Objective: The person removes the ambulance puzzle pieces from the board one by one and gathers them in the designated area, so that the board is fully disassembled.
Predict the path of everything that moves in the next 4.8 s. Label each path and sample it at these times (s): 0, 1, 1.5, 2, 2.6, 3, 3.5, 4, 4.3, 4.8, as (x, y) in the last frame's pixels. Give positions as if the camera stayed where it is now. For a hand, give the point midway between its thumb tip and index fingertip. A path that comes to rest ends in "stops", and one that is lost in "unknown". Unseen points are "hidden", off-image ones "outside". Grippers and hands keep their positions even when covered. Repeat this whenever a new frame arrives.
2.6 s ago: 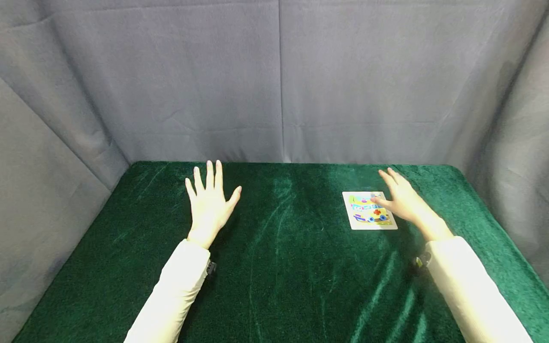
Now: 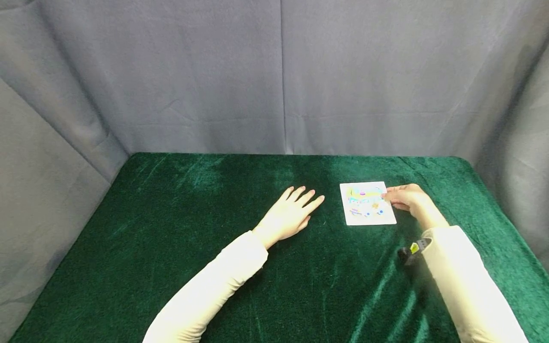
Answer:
white ambulance puzzle board: (367, 203) (322, 203) (311, 207) stops
green and yellow corner puzzle piece: (353, 193) (309, 192) (299, 195) stops
blue puzzle piece with pink siren: (365, 192) (320, 191) (310, 196) stops
left hand: (315, 204) (304, 193) (298, 202) (298, 204) (298, 203) (297, 197) stops
right hand: (377, 194) (336, 191) (326, 197) (315, 199) (312, 204) unknown

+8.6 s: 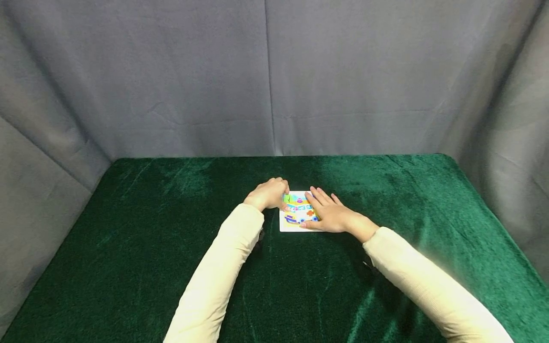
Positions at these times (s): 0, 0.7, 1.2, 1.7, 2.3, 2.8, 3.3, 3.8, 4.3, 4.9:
green and yellow corner puzzle piece: (289, 199) (290, 199) (290, 197) (289, 194) (249, 190) (215, 191) (193, 192) (182, 197) stops
left hand: (288, 200) (290, 199) (292, 199) (288, 190) (248, 187) (219, 188) (195, 189) (186, 194) stops

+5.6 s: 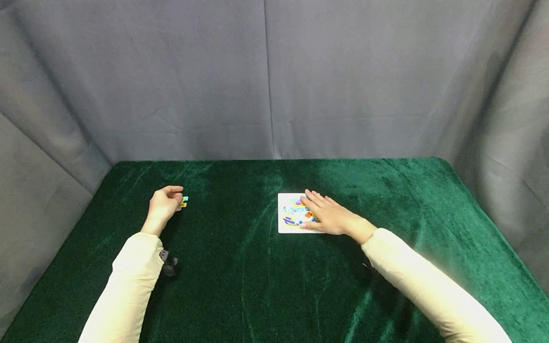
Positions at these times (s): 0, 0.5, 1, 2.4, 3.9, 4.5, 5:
blue puzzle piece with pink siren: (298, 201) (298, 201) (298, 201) (298, 201) (299, 201) (292, 194) (275, 191)
left hand: (189, 192) (231, 185) (271, 188) (293, 199) (294, 195) (288, 188) (272, 188)

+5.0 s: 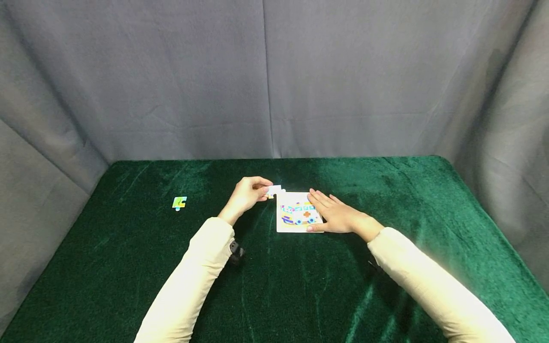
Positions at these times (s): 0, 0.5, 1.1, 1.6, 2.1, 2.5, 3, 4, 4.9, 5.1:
blue puzzle piece with pink siren: (274, 191) (260, 191) (242, 193) (222, 194) (201, 193) (196, 197) (198, 199) stops
left hand: (271, 187) (257, 189) (241, 191) (221, 191) (202, 191) (195, 195) (197, 195) (199, 196) (204, 190) (218, 187)

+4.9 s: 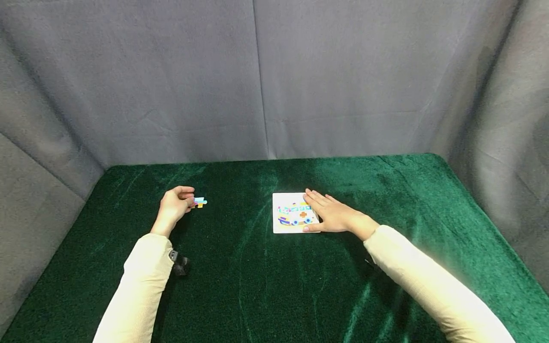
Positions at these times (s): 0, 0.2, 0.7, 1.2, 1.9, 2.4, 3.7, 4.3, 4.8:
left hand: (201, 193) (214, 189) (250, 188) (279, 191) (298, 196) stops

